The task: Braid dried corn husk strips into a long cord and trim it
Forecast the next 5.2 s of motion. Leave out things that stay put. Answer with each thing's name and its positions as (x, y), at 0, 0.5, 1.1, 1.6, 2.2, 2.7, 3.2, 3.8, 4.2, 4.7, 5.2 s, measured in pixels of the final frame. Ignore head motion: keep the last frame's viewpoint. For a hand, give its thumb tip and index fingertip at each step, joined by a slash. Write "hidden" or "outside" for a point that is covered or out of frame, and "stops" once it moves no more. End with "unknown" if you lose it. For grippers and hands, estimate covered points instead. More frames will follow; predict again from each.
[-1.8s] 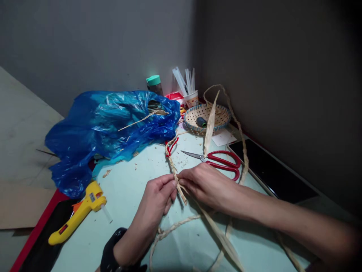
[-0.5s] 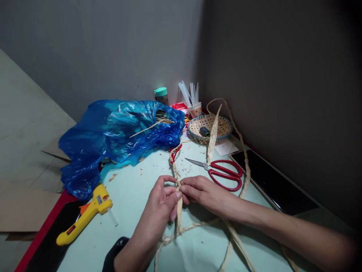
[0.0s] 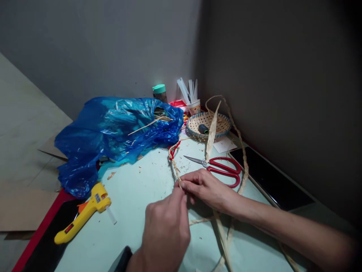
braided corn husk cord: (178, 175) (177, 172) (178, 175) (177, 176) (175, 179) (173, 178) (175, 174) (175, 173) (173, 173) (171, 173) (166, 171)
red-handled scissors: (217, 167) (217, 167) (217, 167) (217, 167) (217, 167) (217, 167) (217, 167) (217, 167) (216, 167) (208, 166) (213, 200)
left hand: (186, 198)/(189, 206) (178, 180)/(178, 183) (184, 184)/(185, 186) (183, 184)/(186, 193) (180, 183)/(186, 187) (180, 187)/(180, 190) (185, 188)/(184, 190) (181, 183)/(182, 190) (179, 182)/(179, 190) (177, 182)/(176, 189) (172, 179)/(170, 185)
right hand: (179, 183)/(182, 199) (179, 181)/(181, 200) (187, 185)/(192, 194) (188, 201)/(187, 203) (187, 201)/(187, 201) (195, 201)/(184, 198) (189, 195)/(196, 196) (192, 171)/(191, 175) (217, 165)/(219, 166) (215, 175)/(213, 171) (203, 216)/(199, 184)

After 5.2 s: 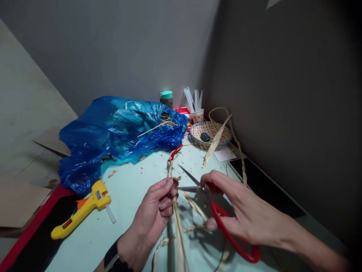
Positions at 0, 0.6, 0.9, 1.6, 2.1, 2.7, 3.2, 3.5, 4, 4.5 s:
braided corn husk cord: (171, 173) (172, 170) (171, 169) (175, 174) (177, 177) (183, 179) stops
red-handled scissors: (216, 204) (201, 203) (197, 199) (212, 186) (203, 164) (216, 166) stops
left hand: (176, 182)/(174, 187) (179, 191)/(176, 188) (178, 185)/(177, 185) (181, 185)/(183, 191) (184, 189)/(187, 190) (183, 195)/(182, 207) (200, 222)/(205, 228) (185, 186)/(184, 187) (191, 192)/(187, 203) (190, 191)/(185, 199)
right hand: (206, 220)/(201, 188) (189, 218)/(195, 196) (190, 209)/(193, 198) (204, 193)/(204, 186) (204, 174)/(201, 176) (186, 189)/(194, 203) (183, 192)/(184, 205) (187, 192)/(185, 206) (198, 202)/(194, 205) (192, 191)/(197, 202)

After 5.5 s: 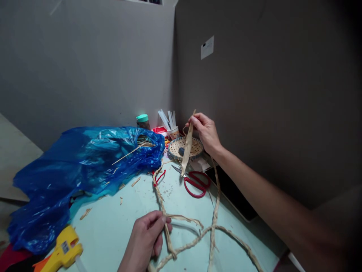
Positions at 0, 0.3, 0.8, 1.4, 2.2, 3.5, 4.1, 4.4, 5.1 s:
wide corn husk strip: (188, 145) (212, 164) (223, 239) (196, 266) (215, 269) (181, 250) outside outside outside
left hand: (169, 212)/(170, 224) (168, 212)/(171, 223) (168, 214)/(170, 224) (167, 213)/(169, 225) (168, 210)/(167, 230) (168, 213)/(166, 237) (165, 212)/(169, 220) (164, 208)/(166, 220) (162, 212)/(159, 208)
right hand: (194, 116)/(192, 121) (186, 117)/(186, 124) (167, 212)/(170, 218) (169, 210)/(168, 212) (170, 217)/(175, 220) (185, 237)/(172, 233) (161, 260)/(157, 244) (156, 215)/(163, 223) (162, 214)/(169, 225)

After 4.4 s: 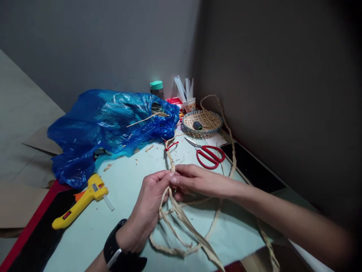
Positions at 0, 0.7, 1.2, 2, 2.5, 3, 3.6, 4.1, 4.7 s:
left hand: (177, 170)/(179, 181) (175, 174)/(172, 171) (183, 199)/(188, 196) (186, 178)/(181, 179) (183, 180)/(177, 187) (181, 180)/(179, 184) (180, 182)/(176, 183) (188, 204)/(193, 194) (183, 179)/(182, 184)
right hand: (171, 174)/(176, 182) (175, 175)/(181, 185) (177, 174)/(181, 183) (177, 177)/(180, 186) (187, 185)/(190, 189) (180, 202)/(179, 203) (179, 179)/(188, 191) (176, 181)/(179, 195) (181, 182)/(179, 194)

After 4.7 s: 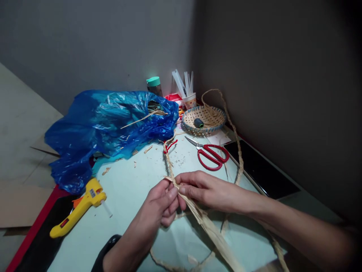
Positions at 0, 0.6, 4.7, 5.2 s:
left hand: (182, 185)/(180, 191) (180, 187)/(184, 199) (224, 131)/(229, 133) (233, 129)/(230, 131)
right hand: (178, 190)/(177, 203) (186, 209)/(185, 217) unknown

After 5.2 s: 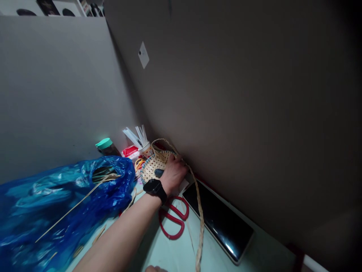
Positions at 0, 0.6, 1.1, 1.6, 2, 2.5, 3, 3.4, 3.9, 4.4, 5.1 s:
thin corn husk strip: hidden (174, 166) (117, 224) hidden hidden outside outside hidden hidden hidden hidden
left hand: (186, 172)/(186, 172) (169, 175)/(174, 173) (104, 194)/(102, 189) outside outside outside outside outside outside outside outside

